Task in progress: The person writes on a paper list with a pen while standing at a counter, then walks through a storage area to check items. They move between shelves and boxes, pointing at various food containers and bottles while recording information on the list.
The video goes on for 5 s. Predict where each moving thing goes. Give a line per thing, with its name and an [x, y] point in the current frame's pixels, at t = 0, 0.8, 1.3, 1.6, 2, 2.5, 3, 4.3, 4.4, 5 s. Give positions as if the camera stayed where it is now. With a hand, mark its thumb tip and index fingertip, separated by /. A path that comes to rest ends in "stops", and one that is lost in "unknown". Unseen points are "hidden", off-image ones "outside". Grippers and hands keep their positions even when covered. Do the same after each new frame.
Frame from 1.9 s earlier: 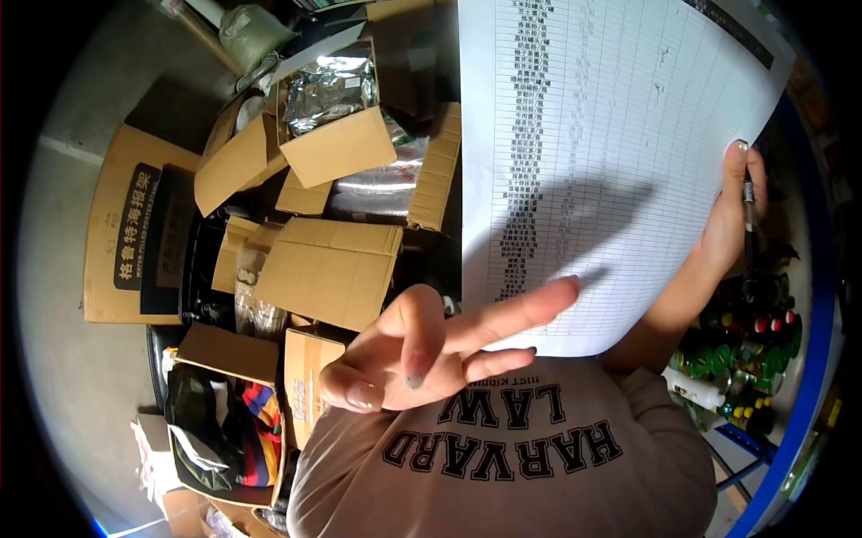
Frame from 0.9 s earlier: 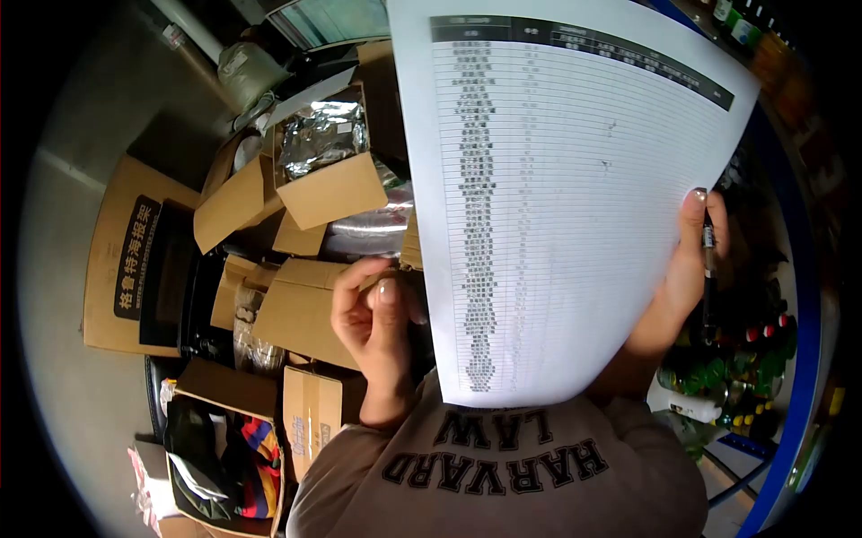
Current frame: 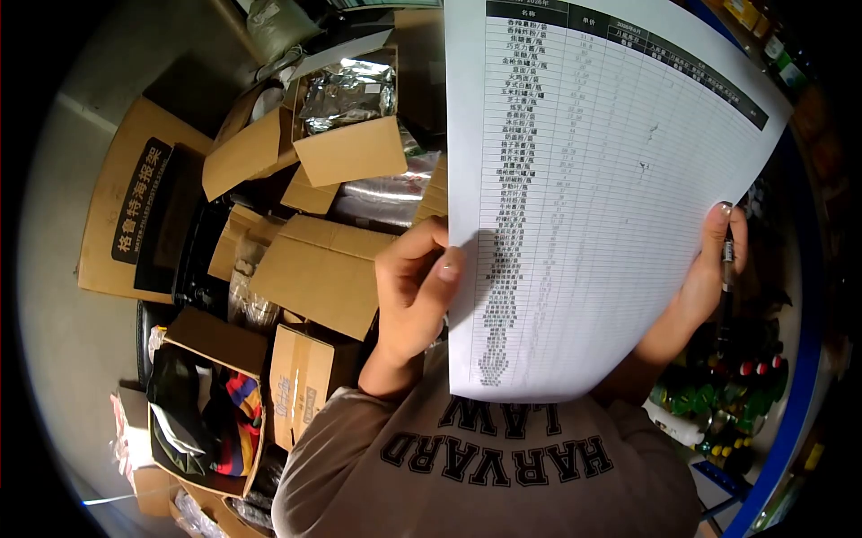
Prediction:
printed paper list: [599, 202] [604, 208] [588, 208] [587, 193] [570, 200] [561, 192] [565, 181] [584, 197] [578, 190] [551, 168]
black pen: [727, 280] [725, 282] [719, 281] [720, 276] [716, 273] [714, 265] [709, 268] [736, 270] [739, 272] [718, 366]
left hand: [454, 251]/[468, 255] [509, 246]/[513, 266] [491, 250]/[499, 272] [491, 239]/[498, 264] [467, 254]/[481, 276] [460, 250]/[475, 273] [463, 239]/[481, 263] [514, 304]/[512, 266] [507, 306]/[505, 266] [496, 279]/[478, 222]
right hand: [722, 206]/[705, 206] [722, 215]/[710, 212] [716, 210]/[703, 209] [715, 203]/[696, 207] [708, 196]/[691, 198] [701, 188]/[687, 192] [698, 192]/[685, 196] [732, 190]/[715, 194] [734, 188]/[718, 192] [691, 436]/[667, 456]

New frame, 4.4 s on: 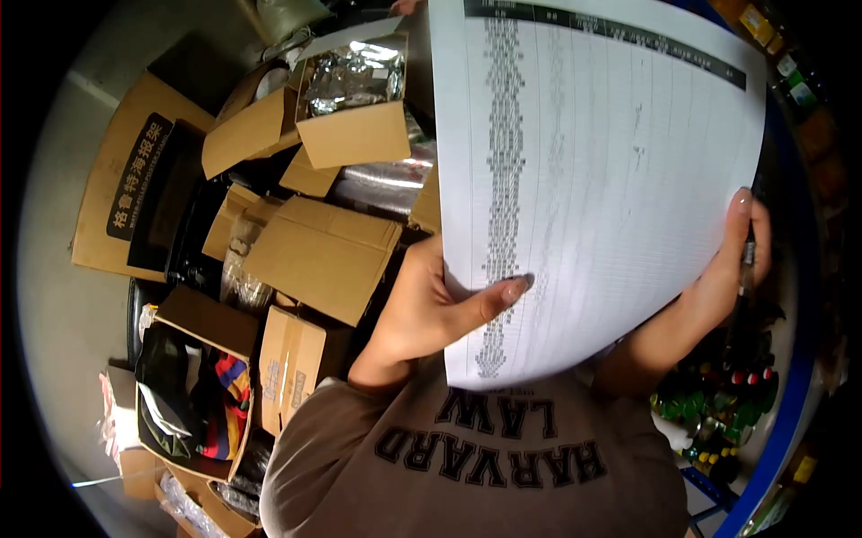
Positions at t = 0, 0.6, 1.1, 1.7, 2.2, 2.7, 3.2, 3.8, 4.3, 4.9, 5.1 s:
printed paper list: [595, 182] [572, 156] [573, 161] [539, 130] [539, 151] [545, 150] [564, 149] [555, 147] [556, 143] [600, 147] [590, 147]
black pen: [745, 276] [732, 362] [668, 419] [698, 441] [708, 237] [742, 256] [744, 259] [743, 259] [731, 255] [758, 285] [754, 285]
left hand: [518, 294]/[517, 252] [510, 264]/[495, 205] [514, 273]/[497, 205] [484, 256]/[466, 191] [479, 274]/[458, 208] [487, 259]/[472, 207] [503, 242]/[488, 198] [498, 247]/[478, 194] [493, 230]/[474, 181] [531, 220]/[525, 218] [522, 227]/[517, 220]
right hand: [746, 194]/[729, 196] [703, 431]/[683, 449] [670, 458]/[651, 503] [714, 325]/[699, 307] [717, 199]/[689, 180] [699, 207]/[686, 208] [703, 209]/[688, 213] [697, 207]/[681, 215] [690, 206]/[678, 209] [712, 225]/[699, 226] [710, 226]/[694, 227]

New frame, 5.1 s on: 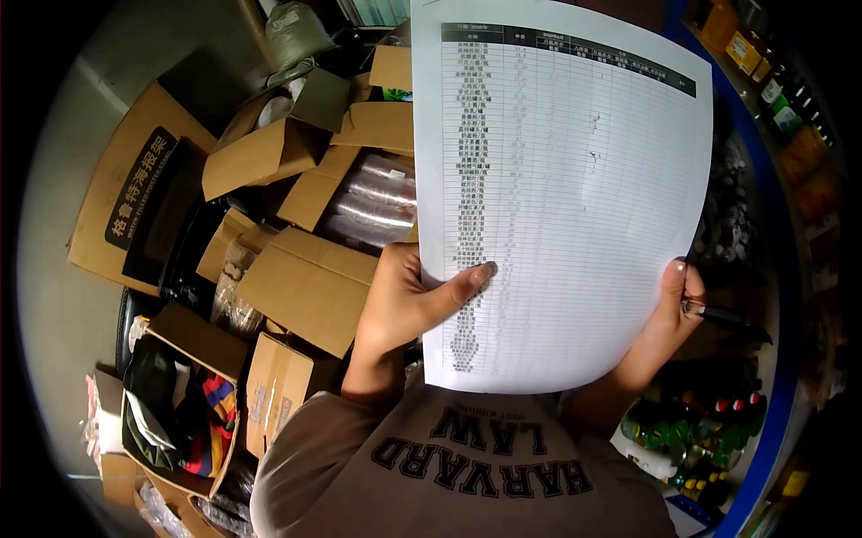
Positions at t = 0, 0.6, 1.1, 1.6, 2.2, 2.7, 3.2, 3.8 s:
printed paper list: [556, 198] [554, 201] [572, 197] [563, 199] [542, 199] [530, 195] [579, 185] [450, 111]
black pen: [721, 316] [718, 315] [722, 314] [720, 316] [707, 300] [699, 289] [707, 302] [521, 54]
left hand: [489, 272]/[486, 266] [484, 275]/[483, 272] [495, 270]/[493, 271] [480, 271]/[479, 275] [459, 275]/[461, 279] [428, 254]/[440, 281] [501, 258]/[504, 263] [428, 143]/[429, 161]
right hand: [675, 264]/[660, 266] [674, 264]/[659, 266] [681, 268]/[665, 265] [677, 269]/[661, 266] [664, 257]/[654, 255] [657, 248]/[641, 250] [683, 254]/[668, 255] [540, 35]/[512, 61]

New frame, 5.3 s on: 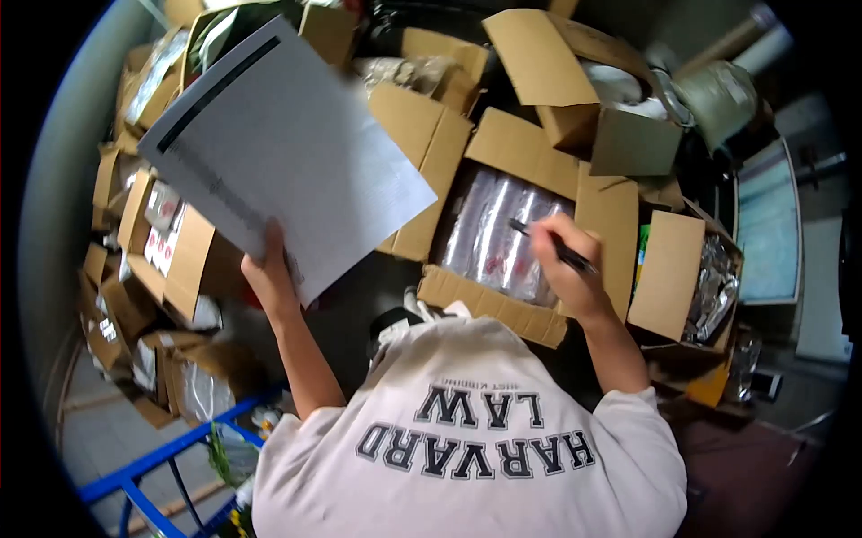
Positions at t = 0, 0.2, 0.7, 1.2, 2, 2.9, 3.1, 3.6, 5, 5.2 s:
printed paper list: [287, 155] [384, 129] [546, 86] [574, 81] [656, 323] outside outside [573, 534] [568, 513] [563, 513]
black pen: [555, 247] [610, 293] [639, 365] [720, 430] [587, 496] outside outside outside outside outside
left hand: [271, 226]/[278, 228] [346, 190]/[350, 194] [501, 126]/[496, 124] [526, 129]/[518, 115] [612, 335]/[611, 304] outside/[562, 526] outside [588, 508]/[580, 495] [581, 477]/[582, 471] [579, 479]/[579, 472]
right hand: [558, 231]/[558, 238] [597, 274]/[598, 278] [631, 366]/[643, 360] [727, 408]/[728, 406] [565, 481]/[586, 493] outside outside outside outside outside

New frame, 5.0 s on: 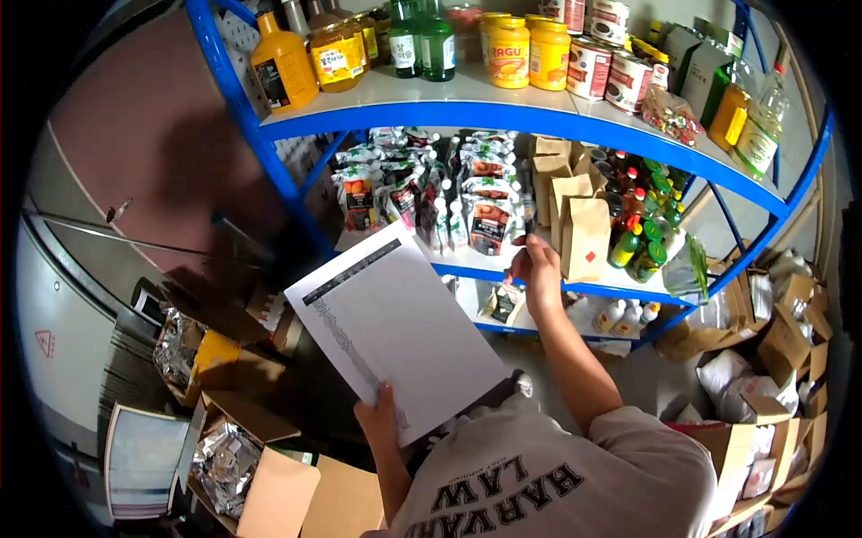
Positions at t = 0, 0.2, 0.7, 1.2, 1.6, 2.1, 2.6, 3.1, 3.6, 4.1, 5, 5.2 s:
printed paper list: [393, 330] [399, 326] [406, 310] [399, 305] [442, 304] [556, 274] [636, 283] [678, 276] [670, 276] [681, 272] [688, 279] [681, 273]
black pen: [529, 231] [533, 225] [546, 236] [364, 469] [439, 402] [591, 331] [745, 324] [809, 342] hidden [824, 312] hidden hidden
left hand: [388, 386]/[384, 383] [389, 379]/[386, 377] [395, 362]/[397, 369] [393, 360]/[393, 365] [426, 350]/[420, 352] [539, 315]/[528, 317] [627, 317]/[612, 317] [665, 311]/[658, 312] [658, 318]/[653, 319] [669, 318]/[663, 320] stops
right hand: [530, 240]/[514, 249] [532, 244]/[518, 254] [557, 238]/[543, 246] [424, 442]/[413, 438] [464, 420]/[465, 425] [609, 371]/[602, 375] [739, 347]/[730, 354] [798, 366]/[791, 366] [826, 386]/[825, 391] [820, 338]/[819, 343] [829, 386]/[826, 395] unknown

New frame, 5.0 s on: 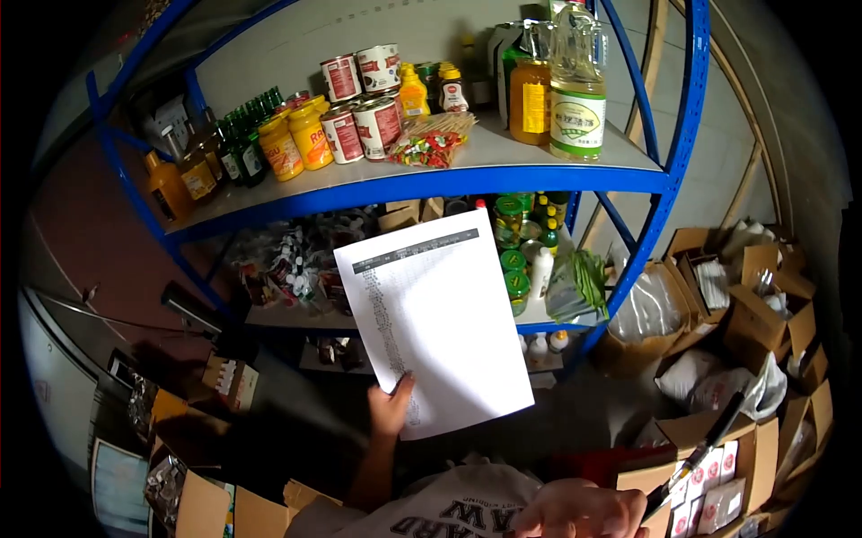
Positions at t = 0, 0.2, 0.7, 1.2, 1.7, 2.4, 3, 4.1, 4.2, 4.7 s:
printed paper list: [435, 323] [422, 318] [432, 308] [418, 302] [422, 299] [323, 328] [289, 363] [267, 367] [267, 370] [308, 329]
black pen: [694, 460] [687, 466] [704, 468] [712, 454] [707, 424] [692, 432] [516, 380] [521, 388] [533, 381] [562, 489]
left hand: [410, 377]/[410, 375] [401, 376]/[402, 375] [409, 368]/[410, 367] [401, 367]/[403, 365] [409, 367]/[408, 363] [343, 383]/[336, 373] [317, 413]/[307, 397] [298, 410]/[299, 401] [298, 409]/[302, 400] [324, 390]/[316, 382]
right hand: [645, 516]/[619, 537] [649, 522]/outside [661, 522]/[640, 536] [663, 508]/[637, 525] [674, 486]/[663, 510] [664, 494]/[653, 517] [523, 419]/[517, 431] [499, 424]/[514, 428] [514, 416]/[517, 425] [511, 517]/[490, 516]

